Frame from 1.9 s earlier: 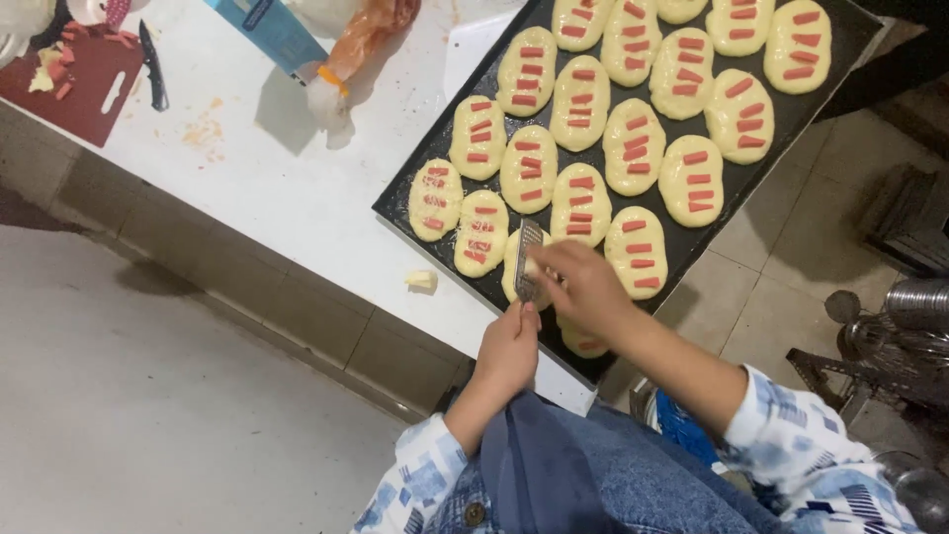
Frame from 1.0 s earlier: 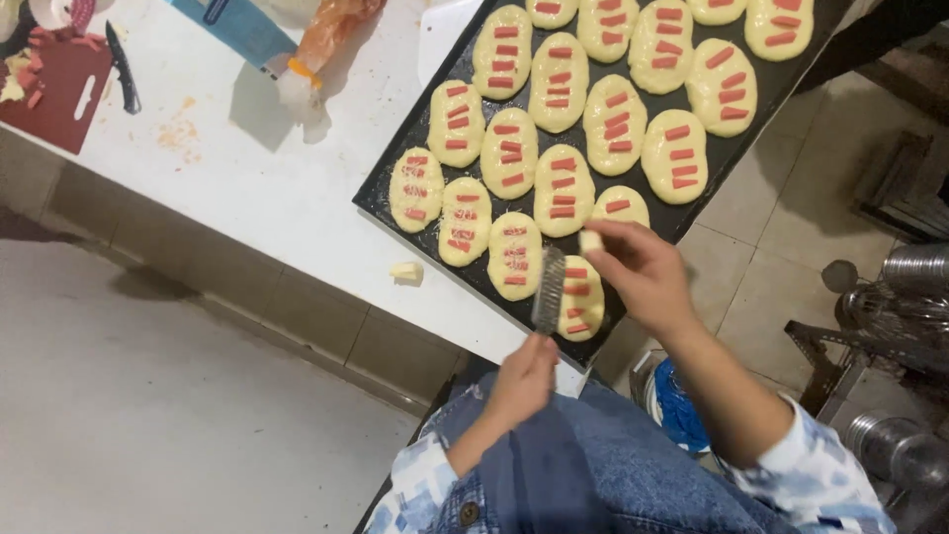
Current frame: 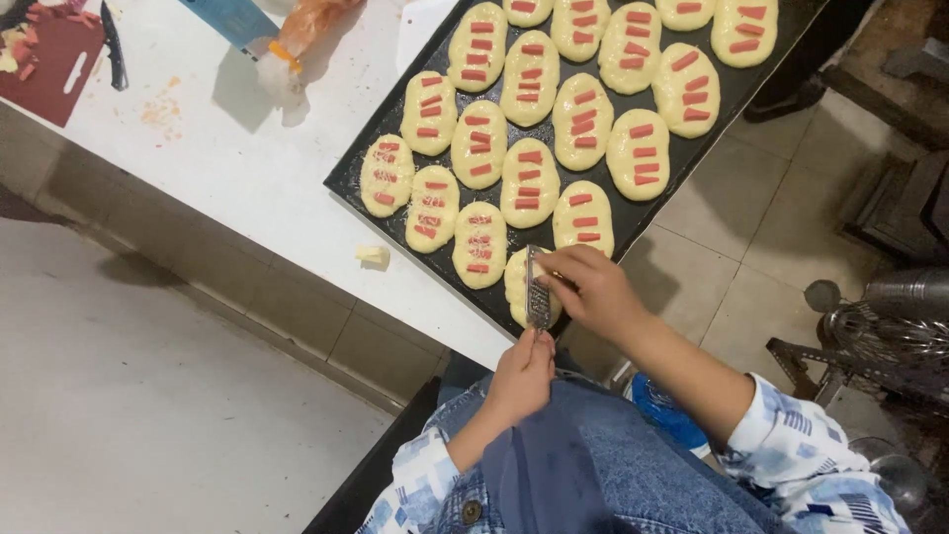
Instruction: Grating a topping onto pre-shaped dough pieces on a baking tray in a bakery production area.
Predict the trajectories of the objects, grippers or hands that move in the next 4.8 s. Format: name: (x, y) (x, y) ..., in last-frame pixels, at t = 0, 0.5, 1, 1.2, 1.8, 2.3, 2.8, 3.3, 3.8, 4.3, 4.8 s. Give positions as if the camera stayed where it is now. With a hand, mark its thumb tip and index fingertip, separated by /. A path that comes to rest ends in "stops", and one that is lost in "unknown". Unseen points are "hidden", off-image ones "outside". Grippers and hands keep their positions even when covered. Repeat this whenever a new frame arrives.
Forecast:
small metal hand grater: (537, 288) (533, 283) (537, 288) (533, 288) (538, 291) (535, 295) (566, 280) (586, 238) (587, 234) stops
small chunk of cheese: (540, 270) (538, 304) (540, 292) (536, 289) (541, 291) (540, 279) (636, 250) (599, 246) (593, 227) (592, 228) (589, 203)
left hand: (538, 339)/(555, 360) (536, 340)/(553, 360) (539, 341)/(554, 366) (536, 341)/(552, 364) (538, 344)/(553, 366) (533, 346)/(546, 369) (568, 337)/(579, 357) (602, 291)/(616, 308) (602, 276)/(617, 294) stops
right hand: (539, 286)/(533, 268) (543, 306)/(534, 289) (540, 303)/(534, 284) (538, 298)/(532, 281) (544, 301)/(536, 284) (542, 286)/(534, 269) (630, 261)/(637, 233) (605, 254)/(593, 226) (601, 235)/(588, 222) (598, 239)/(588, 226) (598, 214)/(588, 198)

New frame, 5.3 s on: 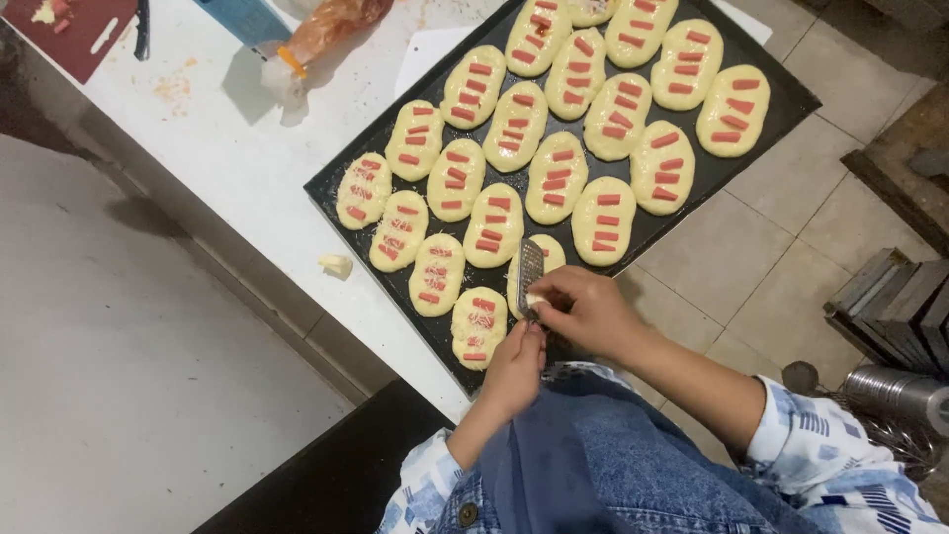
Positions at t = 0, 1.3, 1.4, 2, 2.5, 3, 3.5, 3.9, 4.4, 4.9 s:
small metal hand grater: (531, 277) (536, 282) (538, 280) (511, 277) (480, 293) (415, 331) (424, 334) (522, 299) (592, 258) (616, 223)
small chunk of cheese: (534, 301) (543, 273) (548, 260) (586, 234) hidden hidden hidden (582, 283) (621, 233) (620, 222)
left hand: (534, 329)/(546, 352) (535, 330)/(550, 349) (540, 331)/(553, 351) (524, 329)/(536, 347) (492, 348)/(503, 367) (432, 381)/(444, 402) (440, 383)/(450, 405) (527, 352)/(533, 374) (597, 312)/(608, 329) (616, 275)/(632, 292)
right hand: (537, 304)/(531, 286) (541, 282)/(539, 265) (546, 267)/(545, 252) (594, 234)/(575, 212) (571, 293)/(575, 288) (570, 293)/(588, 299) (485, 329)/(485, 318) (582, 297)/(559, 275) (621, 238)/(606, 231) (620, 231)/(612, 219)

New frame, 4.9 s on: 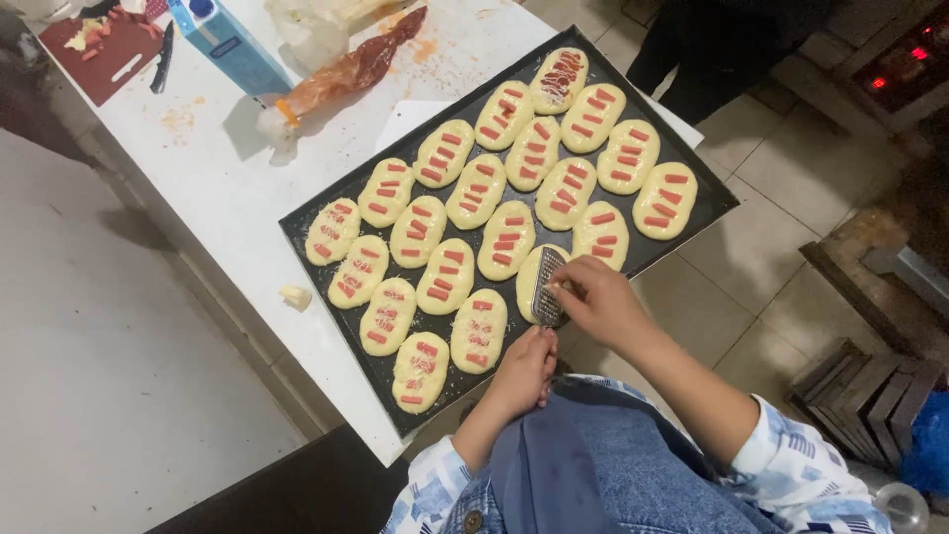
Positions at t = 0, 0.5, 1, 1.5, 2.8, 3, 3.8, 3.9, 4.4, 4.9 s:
small metal hand grater: (549, 286) (544, 279) (545, 281) (542, 276) (552, 289) (547, 286) (537, 277) (529, 276) stops
small chunk of cheese: (555, 286) (541, 297) (547, 268) (541, 293) (552, 263) (549, 279) hidden hidden hidden hidden
left hand: (546, 334)/(557, 351) (549, 325)/(559, 340) (547, 327)/(557, 342) (546, 326)/(555, 338) (554, 336)/(562, 350) (552, 334)/(559, 347) (540, 325)/(549, 339) (535, 324)/(544, 338) stops
right hand: (553, 294)/(548, 282) (547, 293)/(539, 285) (546, 277)/(540, 270) (542, 294)/(535, 285) (554, 263)/(547, 257) (550, 280)/(540, 273) (552, 281)/(543, 274) (558, 274)/(552, 268) (557, 260)/(546, 259) (549, 269)/(540, 263)

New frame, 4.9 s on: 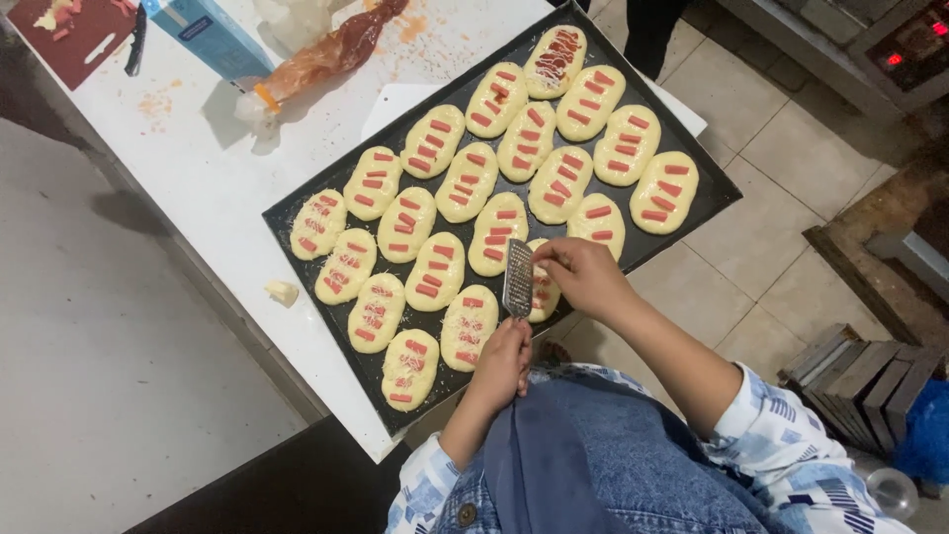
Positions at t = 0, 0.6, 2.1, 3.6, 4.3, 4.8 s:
small metal hand grater: (517, 277) (527, 280) (540, 278) (547, 279) (548, 280) (543, 273)
small chunk of cheese: hidden (556, 255) (533, 298) (549, 249) (548, 261) (557, 233)
left hand: (524, 326)/(533, 343) (532, 332)/(539, 347) (543, 332)/(550, 344) (549, 328)/(557, 343) (552, 329)/(559, 343) (547, 316)/(554, 329)
right hand: (542, 267)/(533, 260) (563, 266)/(547, 243) (538, 300)/(536, 284) (549, 265)/(548, 254) (549, 272)/(546, 263) (557, 234)/(557, 221)

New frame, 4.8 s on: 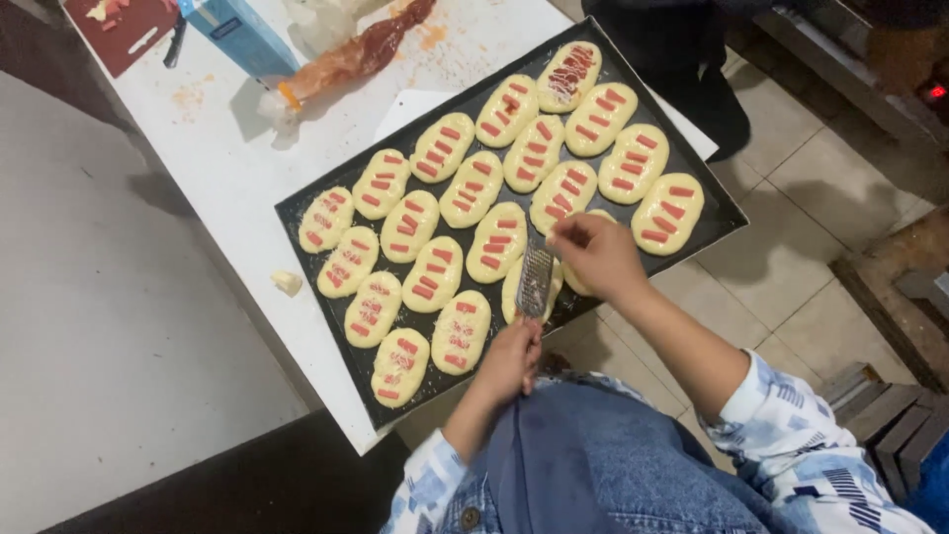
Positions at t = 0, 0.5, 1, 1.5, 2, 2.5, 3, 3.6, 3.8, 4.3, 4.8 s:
small metal hand grater: (535, 280) (447, 260) (417, 267) (416, 268) (419, 265) (423, 262) (423, 263) (426, 261) (427, 262) (420, 264) (413, 269)
small chunk of cheese: (552, 242) (533, 218) hidden hidden hidden hidden hidden hidden hidden hidden hidden
left hand: (536, 323)/(541, 337) (442, 302)/(460, 326) (414, 305)/(429, 330) (408, 303)/(422, 330) (410, 303)/(422, 329) (416, 299)/(427, 322) (417, 295)/(428, 321) (422, 296)/(431, 320) (421, 295)/(431, 319) (417, 301)/(427, 324) (409, 303)/(421, 327)
right hand: (551, 242)/(553, 229) (532, 228)/(531, 212) (422, 263)/(422, 253) (422, 265)/(423, 258) (420, 267)/(421, 261) (422, 273)/(422, 264) (427, 263)/(426, 255) (430, 264)/(428, 257) (425, 263)/(426, 258) (423, 267)/(422, 263) (443, 294)/(424, 283)

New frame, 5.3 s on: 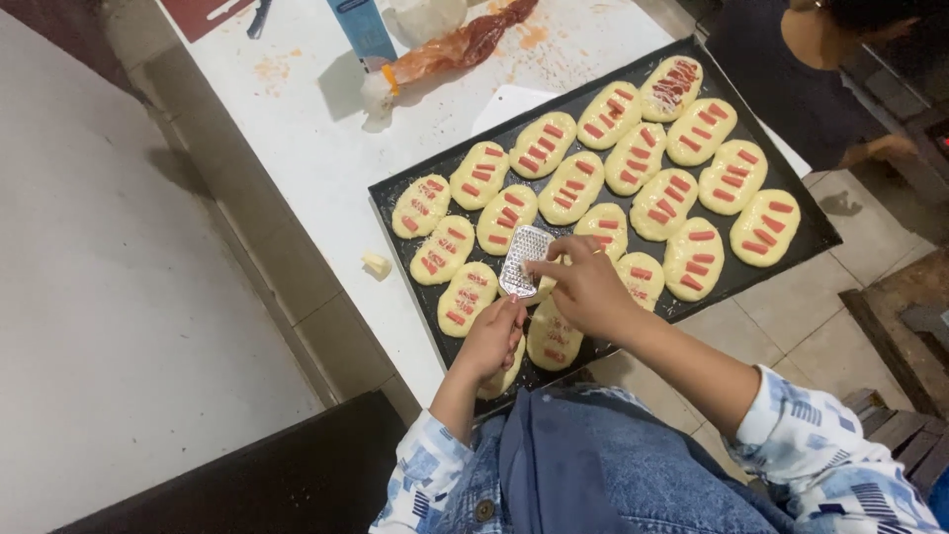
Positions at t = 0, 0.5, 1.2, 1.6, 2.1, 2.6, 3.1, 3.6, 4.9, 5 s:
small metal hand grater: (525, 261) (522, 261) (516, 260) (522, 259) (518, 261) (516, 261) (514, 254) (511, 252) (375, 283) (297, 300)
left hand: (513, 297)/(524, 322) (512, 298)/(523, 324) (511, 296)/(521, 321) (512, 297)/(523, 323) (513, 299)/(526, 325) (509, 299)/(520, 324) (511, 293)/(511, 323) (513, 287)/(513, 311) (371, 331)/(357, 346) (305, 345)/(290, 371)
right hand: (560, 280)/(531, 265) (560, 288)/(530, 269) (556, 287)/(519, 272) (559, 277)/(516, 252) (564, 290)/(527, 273) (567, 290)/(533, 264) (561, 324)/(516, 259) (573, 298)/(535, 241) (440, 284)/(437, 242) (397, 274)/(400, 247)

